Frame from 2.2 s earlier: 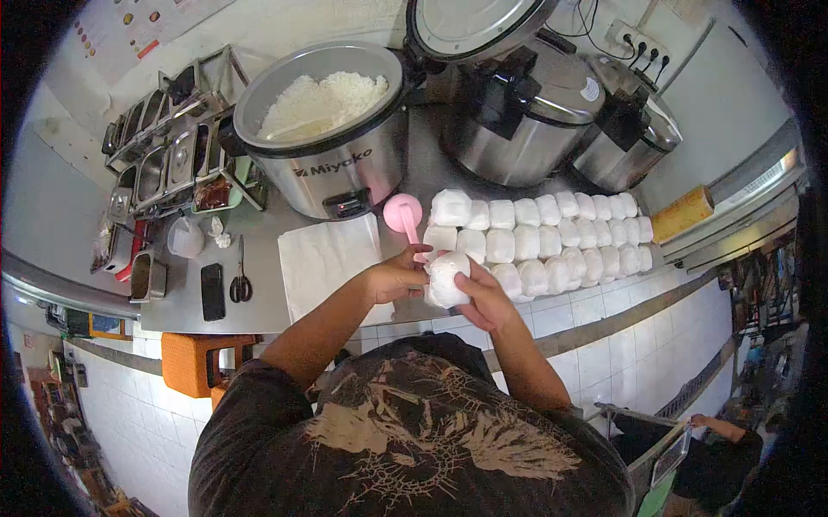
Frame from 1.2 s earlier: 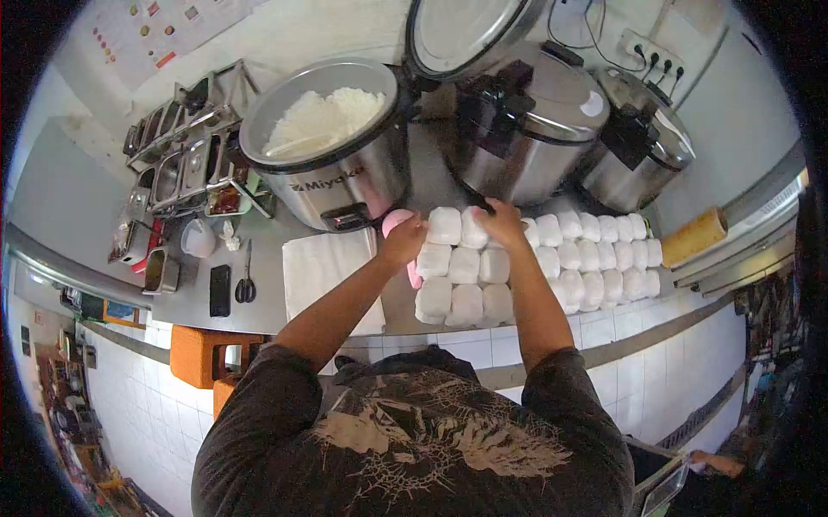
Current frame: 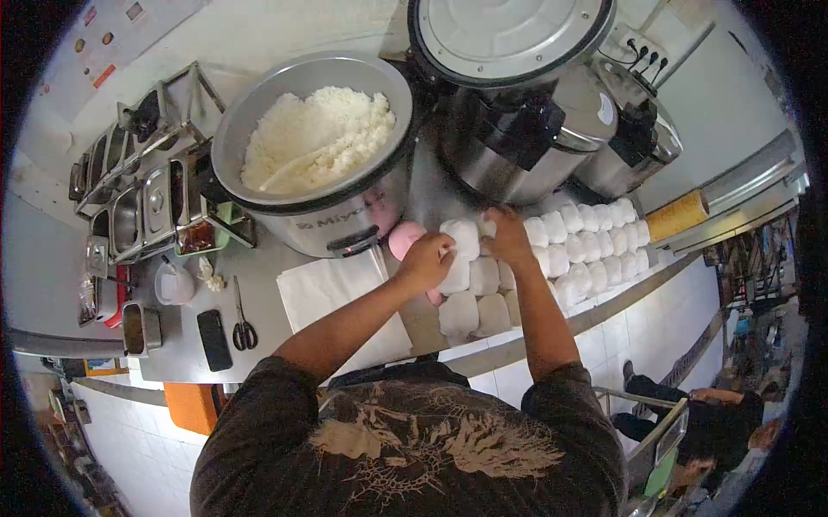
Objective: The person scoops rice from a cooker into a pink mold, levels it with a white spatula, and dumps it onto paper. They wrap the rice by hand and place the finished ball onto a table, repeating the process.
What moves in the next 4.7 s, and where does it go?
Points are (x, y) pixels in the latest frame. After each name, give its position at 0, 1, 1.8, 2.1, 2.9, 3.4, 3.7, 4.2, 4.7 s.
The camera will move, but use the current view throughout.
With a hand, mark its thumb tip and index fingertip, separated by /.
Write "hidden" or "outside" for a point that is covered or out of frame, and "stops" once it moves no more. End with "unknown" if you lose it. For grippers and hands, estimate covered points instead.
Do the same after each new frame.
pink rice mold scoop: (408, 242) (408, 242) (395, 247) (393, 236) (321, 112) (328, 98) (300, 131) (345, 138) (318, 86)
white rice spatula: (295, 165) (295, 165) (286, 143) (217, 113) (243, 208) (254, 210) stops
left hand: (452, 254)/(451, 247) (482, 192)/(482, 212) (261, 155)/(260, 149) (194, 155)/(194, 139) (243, 214)/(241, 208) (254, 208)/(242, 206) (246, 210)/(244, 208) (256, 209)/(243, 208) (255, 215)/(244, 212)
right hand: (483, 238)/(488, 219) (487, 268)/(512, 221) (402, 250)/(407, 237) (425, 243)/(421, 212) (341, 114)/(345, 103) (340, 89)/(348, 76) (315, 130)/(318, 117) (356, 136)/(377, 132) (338, 73)/(339, 61)

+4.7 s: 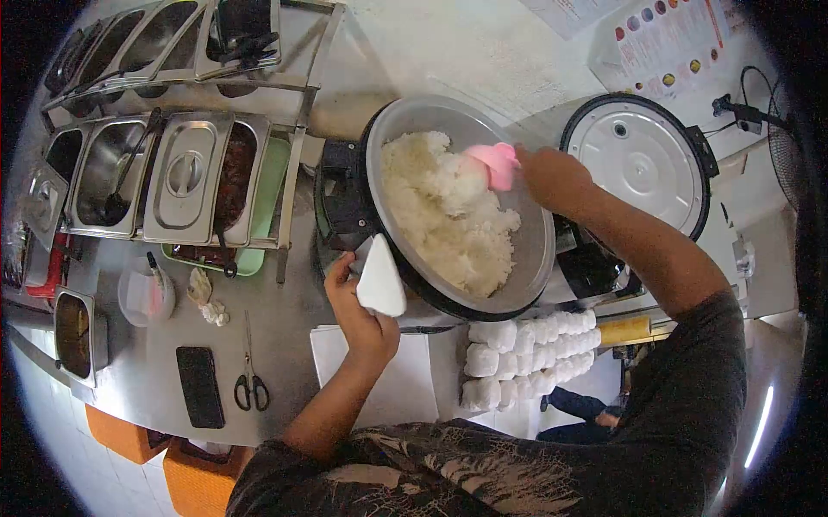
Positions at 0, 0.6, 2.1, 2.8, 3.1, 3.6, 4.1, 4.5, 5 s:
pink rice mold scoop: (493, 164) (483, 257) (431, 210) (418, 152) (423, 216) (516, 185) (557, 265) (553, 275) (561, 275)
white rice spatula: (380, 279) (388, 302) (389, 285) (381, 287) (382, 278) (386, 245) (518, 259) (503, 214) (512, 212)
left hand: (385, 286)/(367, 274) (424, 313)/(359, 262) (421, 322)/(377, 279) (418, 321)/(359, 263) (417, 318)/(360, 261) (392, 313)/(358, 286) (512, 319)/(525, 285) (521, 263)/(520, 238) (535, 269)/(529, 245)
right hand: (528, 172)/(528, 157) (500, 267)/(527, 276) (468, 225)/(453, 209) (446, 161)/(439, 145) (460, 231)/(455, 222) (538, 212)/(529, 223) (562, 310)/(556, 318) (564, 300)/(552, 311) (563, 304)/(556, 317)

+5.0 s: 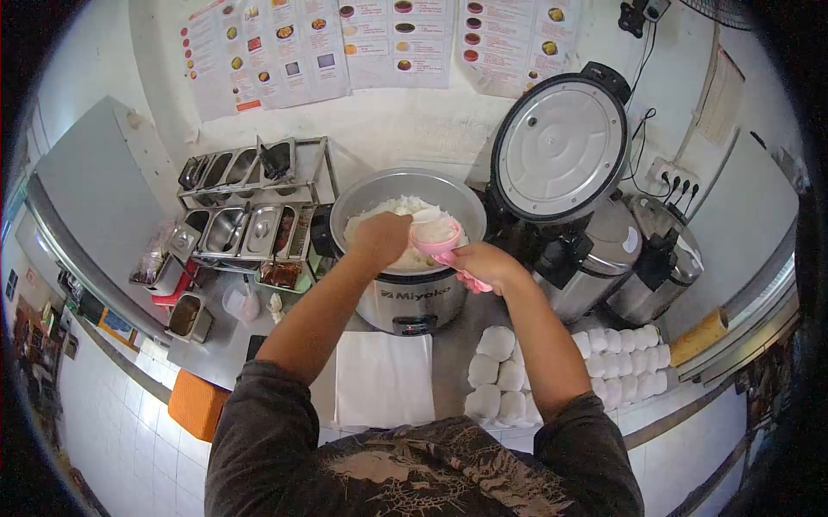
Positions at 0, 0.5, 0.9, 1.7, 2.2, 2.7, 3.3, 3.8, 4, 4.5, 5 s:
pink rice mold scoop: (439, 238) (443, 244) (400, 351) (433, 361) (448, 363) stops
white rice spatula: (426, 217) (401, 227) (375, 252) stops
left hand: (398, 232)/(406, 224) (384, 238)/(387, 225) (356, 350)/(352, 341) (344, 410)/(351, 402) (358, 414)/(363, 404) (353, 413)/(352, 407) (356, 397)/(349, 391) (354, 369)/(351, 360) (355, 359)/(354, 348) (350, 385)/(356, 372) (341, 383)/(343, 381)
right hand: (440, 257)/(452, 274) (453, 269)/(457, 278) (426, 381)/(418, 363) (433, 394)/(442, 368) (396, 397)/(407, 367) (425, 408)/(417, 400) (426, 400)/(432, 398) (383, 424)/(379, 405) (376, 424)/(375, 403) (383, 369)/(365, 351) (397, 373)/(388, 369)

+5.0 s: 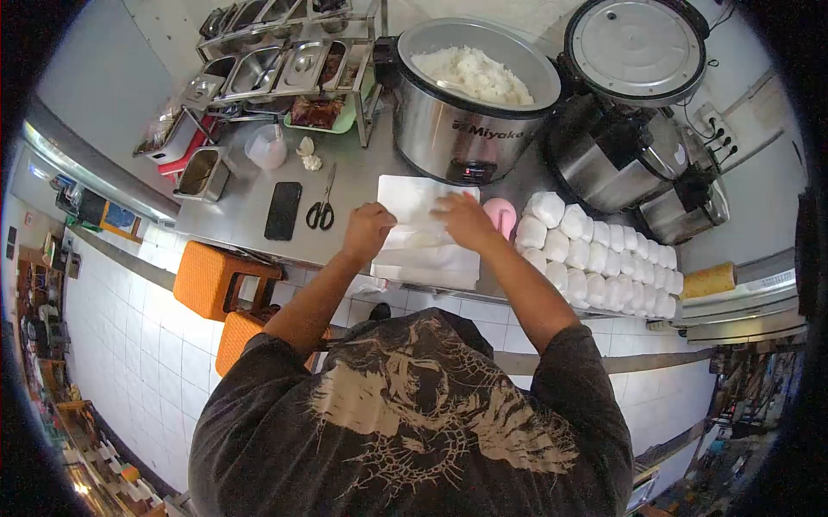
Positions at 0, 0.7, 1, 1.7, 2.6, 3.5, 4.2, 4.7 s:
paper-wrapped rice ball: (424, 240) (425, 247) (426, 244) (428, 248) (428, 251) (432, 259) (575, 245) (593, 225)
left hand: (389, 226)/(392, 224) (413, 291)/(427, 266) (422, 275)/(430, 243) (412, 249)/(414, 237) (404, 253)/(412, 244) (425, 251)/(422, 242) (490, 256)/(486, 257) (463, 262)/(462, 267)
right hand: (450, 221)/(440, 215) (439, 270)/(427, 246) (434, 272)/(439, 245) (445, 250)/(447, 246) (449, 265)/(448, 257) (447, 262)/(449, 253) (575, 242)/(584, 233) (591, 219)/(607, 218)

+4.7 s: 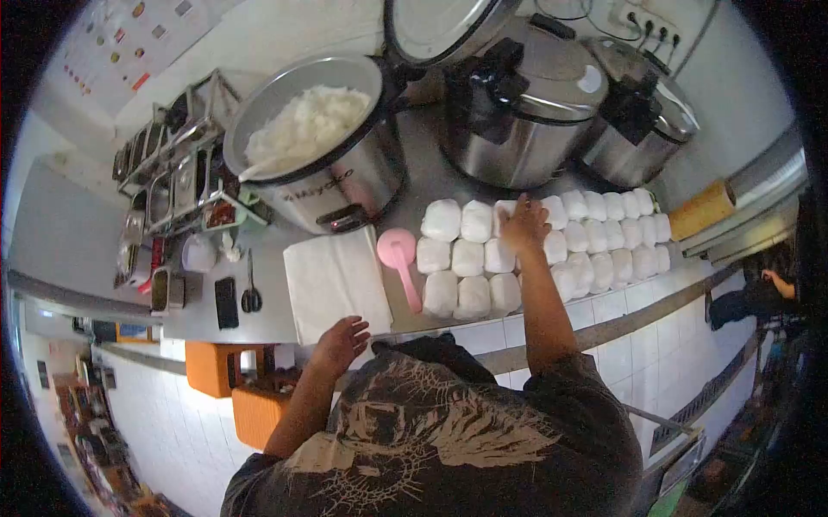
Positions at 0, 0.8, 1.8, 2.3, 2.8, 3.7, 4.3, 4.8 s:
pink rice mold scoop: (399, 253) (373, 255) (286, 144) (303, 113) (302, 119) (308, 110) (315, 243) (326, 291)
white rice spatula: (268, 165) (287, 148) (235, 161) (218, 144) (268, 117) (287, 98) (269, 155) (269, 155)
paper-wrapped rice ball: hidden hidden hidden hidden hidden hidden (302, 284) (338, 300)
left hand: (348, 318)/(359, 318) (264, 166)/(265, 156) (227, 190)/(232, 191) (204, 176)/(205, 165) (246, 139)/(257, 124) (265, 129)/(277, 108) (275, 265)/(274, 244) (308, 330)/(314, 318)
right hand: (500, 210)/(527, 198) (381, 274)/(385, 262) (272, 142)/(283, 136) (287, 123)/(292, 132) (290, 138)/(294, 150) (291, 132)/(292, 146) (318, 264)/(320, 252) (351, 304)/(330, 287)

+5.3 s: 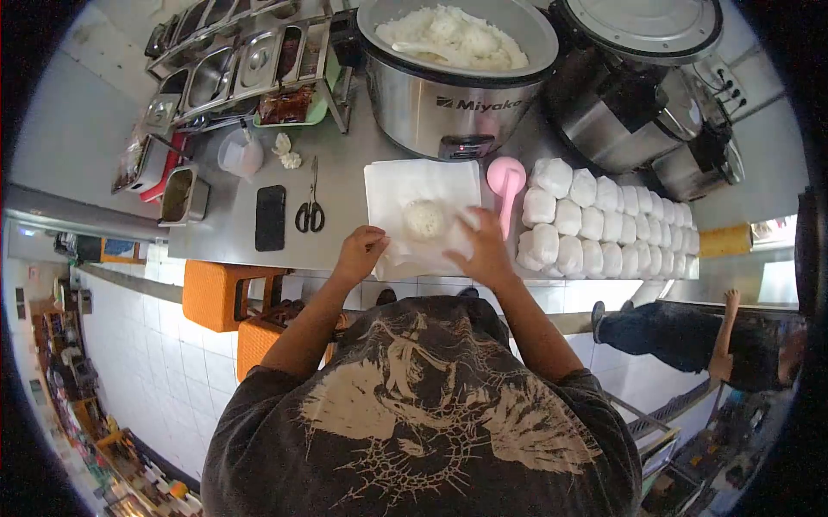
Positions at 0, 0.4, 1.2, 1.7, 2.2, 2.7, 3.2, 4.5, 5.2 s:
paper-wrapped rice ball: (426, 220) (418, 220) (421, 222) (421, 240) (420, 239) (421, 230) (424, 229) (423, 235) (422, 242)
left hand: (385, 241)/(385, 237) (382, 239)/(377, 242) (406, 254)/(409, 238) (379, 267)/(383, 261) (375, 238)/(371, 240) (387, 190)/(389, 178) (397, 230)/(401, 214) (399, 241)/(405, 220) (393, 265)/(402, 245)
right hand: (452, 249)/(466, 211) (415, 262)/(423, 245) (429, 250)/(428, 242) (467, 258)/(469, 250) (461, 242)/(467, 229) (425, 271)/(421, 242) (453, 203)/(434, 187) (443, 248)/(441, 228) (448, 263)/(444, 249)

